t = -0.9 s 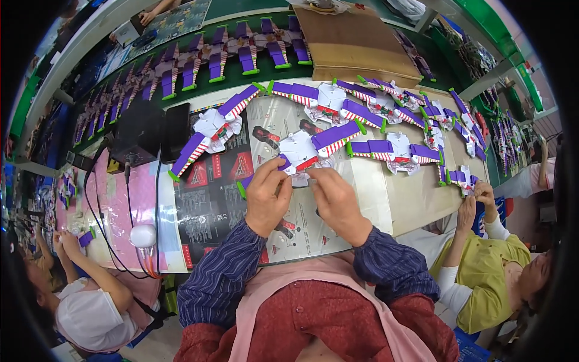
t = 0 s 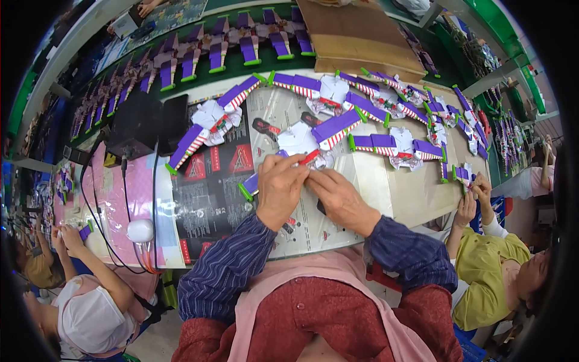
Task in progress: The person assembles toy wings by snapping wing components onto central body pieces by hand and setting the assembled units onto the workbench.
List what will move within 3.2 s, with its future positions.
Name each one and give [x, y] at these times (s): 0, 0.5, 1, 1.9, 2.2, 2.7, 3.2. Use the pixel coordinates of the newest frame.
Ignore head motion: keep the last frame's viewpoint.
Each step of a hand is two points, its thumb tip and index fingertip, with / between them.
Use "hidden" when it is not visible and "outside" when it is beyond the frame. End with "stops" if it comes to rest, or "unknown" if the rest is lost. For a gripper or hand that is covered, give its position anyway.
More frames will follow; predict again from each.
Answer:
left hand: [303, 174]/[305, 169] [299, 181]/[303, 173] [298, 179]/[302, 171] [287, 195]/[304, 180] [288, 195]/[301, 179] [287, 192]/[302, 177] [304, 188]/[303, 174]
right hand: [323, 196]/[309, 178] [305, 179]/[308, 176] [309, 177]/[309, 171] [312, 176]/[312, 173] [312, 176]/[312, 172] [321, 194]/[311, 175] [325, 180]/[323, 172]

